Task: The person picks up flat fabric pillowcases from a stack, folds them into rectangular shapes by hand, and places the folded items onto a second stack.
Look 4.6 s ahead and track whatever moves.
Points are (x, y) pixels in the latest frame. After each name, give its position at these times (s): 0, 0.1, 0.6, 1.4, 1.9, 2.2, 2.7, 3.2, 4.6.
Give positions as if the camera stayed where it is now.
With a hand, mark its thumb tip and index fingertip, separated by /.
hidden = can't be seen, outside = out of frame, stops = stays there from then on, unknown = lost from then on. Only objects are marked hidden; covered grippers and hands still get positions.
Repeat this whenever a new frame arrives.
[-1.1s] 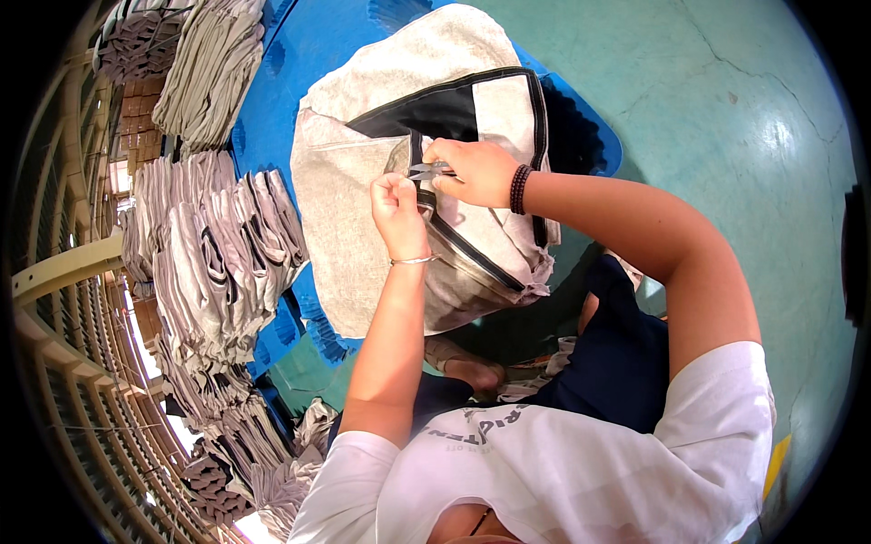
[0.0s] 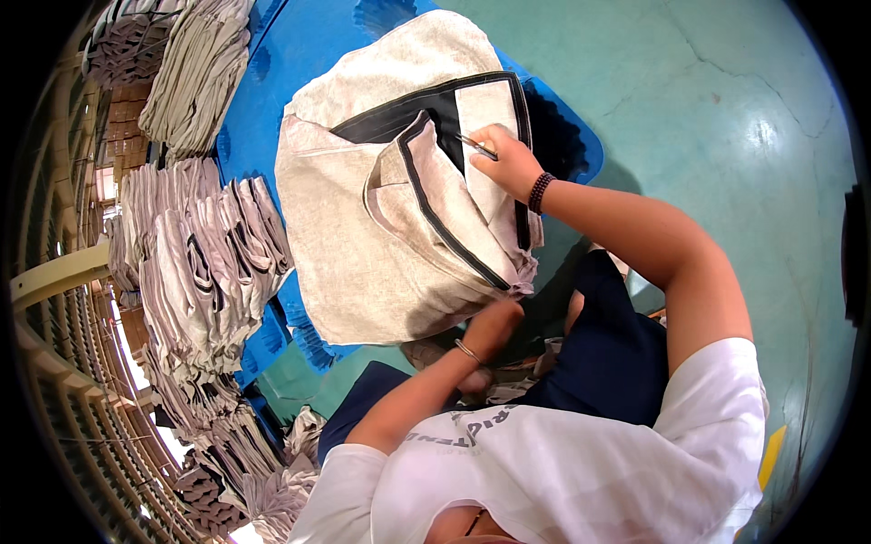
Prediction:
small metal thread snips: (479, 147) (488, 152) (534, 127) (499, 136) (464, 262) (524, 133) (486, 187) (450, 238) (465, 249)
left hand: (516, 318)/(516, 315) (517, 342)/(520, 335) (490, 350)/(494, 350) (502, 275)/(502, 241) (479, 263)/(473, 244) (454, 250)/(449, 257) (454, 247)/(452, 253) (439, 246)/(450, 242) (333, 162)/(341, 152)
right hand: (475, 158)/(479, 144) (487, 164)/(495, 155) (532, 145)/(522, 138) (497, 164)/(478, 140) (473, 264)/(451, 261) (518, 145)/(508, 133) (440, 211)/(422, 206) (468, 237)/(443, 228) (475, 244)/(457, 243)

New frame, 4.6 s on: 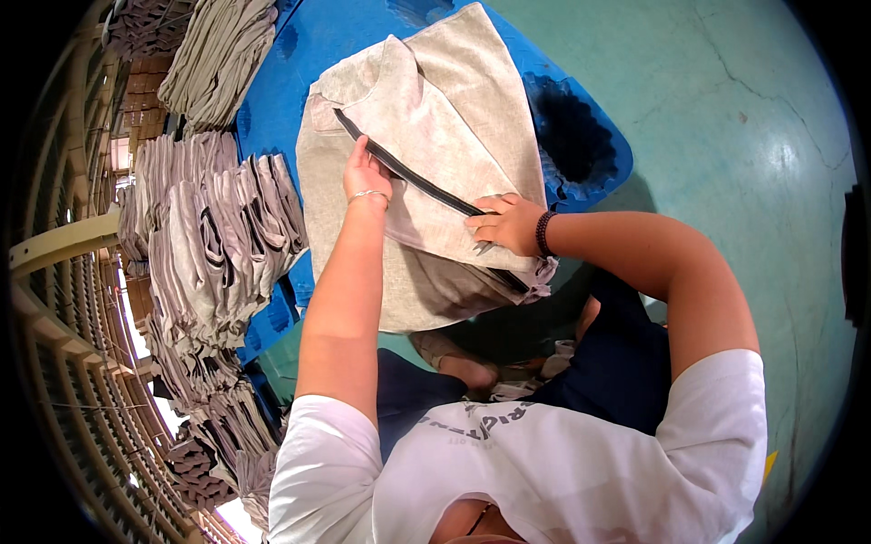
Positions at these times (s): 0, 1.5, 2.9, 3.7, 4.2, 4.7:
beige pillowcase bundle with black trim: (419, 170) (425, 173) (427, 169) (420, 174) (432, 184) (438, 190)
small metal thread snips: (485, 243) (490, 130) hidden hidden hidden hidden
left hand: (357, 145)/(366, 135) (423, 210)/(390, 200) (504, 248)/(500, 225) (488, 283)/(482, 268) (465, 310)/(470, 304) (484, 297)/(507, 287)
right hand: (495, 239)/(478, 236) (512, 131)/(492, 118) (467, 104)/(451, 88) (537, 77)/(541, 59) (579, 250)/(581, 225) (567, 278)/(565, 266)

